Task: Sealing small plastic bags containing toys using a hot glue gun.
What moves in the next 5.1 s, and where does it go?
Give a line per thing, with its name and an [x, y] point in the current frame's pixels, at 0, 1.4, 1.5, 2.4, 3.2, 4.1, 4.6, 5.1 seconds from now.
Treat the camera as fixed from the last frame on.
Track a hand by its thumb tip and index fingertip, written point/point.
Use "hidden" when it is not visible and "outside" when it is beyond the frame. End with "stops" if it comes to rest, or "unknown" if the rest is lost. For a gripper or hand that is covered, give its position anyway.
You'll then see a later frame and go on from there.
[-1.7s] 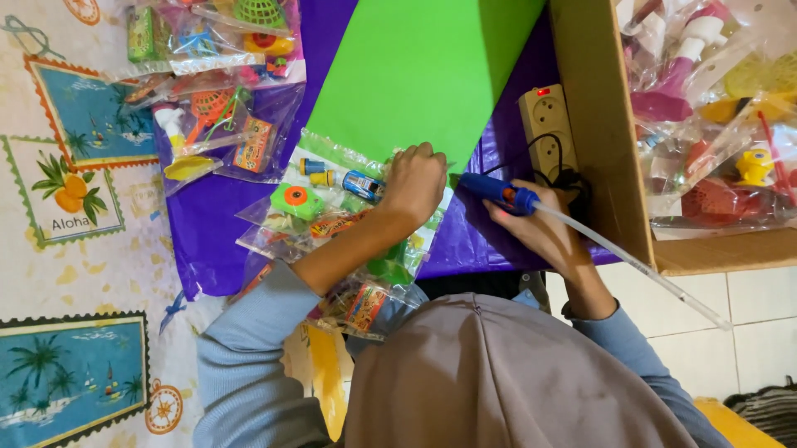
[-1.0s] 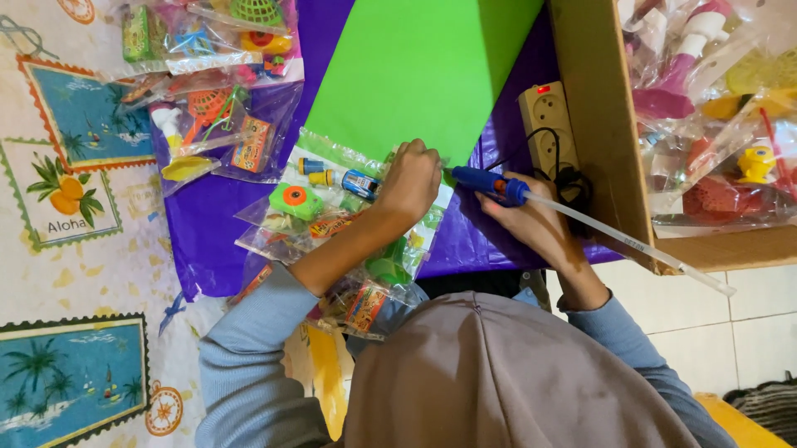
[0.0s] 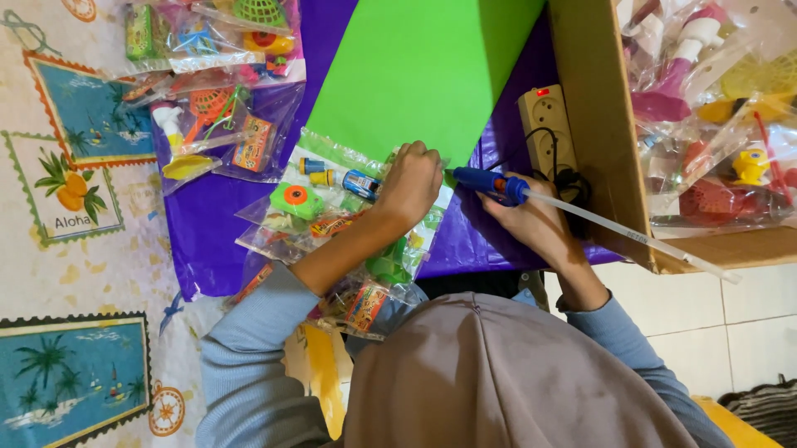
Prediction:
blue hot glue gun: [491, 183] [490, 189] [497, 186] [511, 186] [504, 192] stops
left hand: [437, 170]/[433, 171] [440, 173]/[437, 174] [444, 175]/[439, 175] [451, 175]/[451, 178] [447, 179]/[449, 172] stops
right hand: [476, 201]/[498, 205] [486, 212]/[501, 200] [493, 211]/[509, 199] [497, 205]/[516, 206] [489, 213]/[507, 212] stops

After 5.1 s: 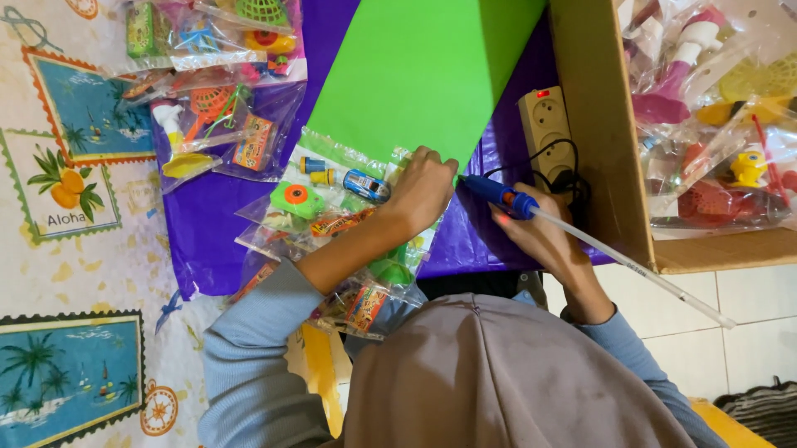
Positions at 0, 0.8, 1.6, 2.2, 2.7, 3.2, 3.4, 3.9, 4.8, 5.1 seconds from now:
blue hot glue gun: [501, 195] [505, 194] [493, 182] [477, 181] [473, 169] [468, 158] stops
left hand: [445, 185]/[449, 173] [448, 193]/[449, 174] [455, 212]/[450, 190] [417, 173]/[409, 159] [417, 178]/[409, 163] [416, 183]/[406, 168] [414, 181]/[406, 167] [397, 174]/[406, 165] [381, 176]/[405, 168] [415, 184]/[419, 171]
right hand: [489, 213]/[510, 216] [496, 213]/[512, 208] [493, 200]/[503, 177] [484, 196]/[487, 170] [489, 189]/[477, 156] [511, 179]/[480, 141] [511, 183]/[475, 134] [459, 201]/[437, 177] [459, 205]/[444, 176] [446, 203]/[431, 175]

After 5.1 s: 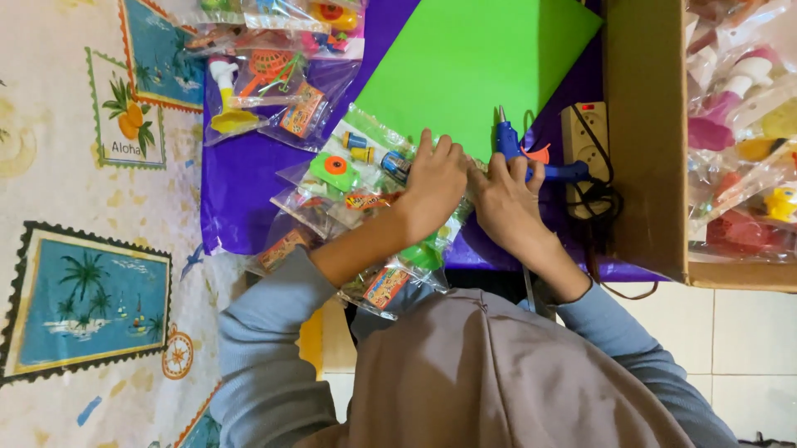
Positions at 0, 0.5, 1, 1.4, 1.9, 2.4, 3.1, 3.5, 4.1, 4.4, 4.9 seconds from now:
left hand: [454, 171]/[458, 159] [439, 158]/[443, 156] [430, 156]/[444, 155] [446, 176]/[443, 158] [435, 163]/[437, 156] [400, 128]/[390, 133] [402, 220]/[400, 216] [495, 274]/[492, 270] [485, 246]/[479, 231] [482, 257]/[484, 244] [485, 268]/[487, 266]
right hand: [482, 192]/[471, 164] [499, 202]/[482, 176] [490, 194]/[473, 166] [477, 184]/[467, 168] [486, 194]/[474, 168] [476, 187]/[478, 162] [481, 182]/[482, 174] [454, 176]/[454, 155] [458, 186]/[447, 163] stops

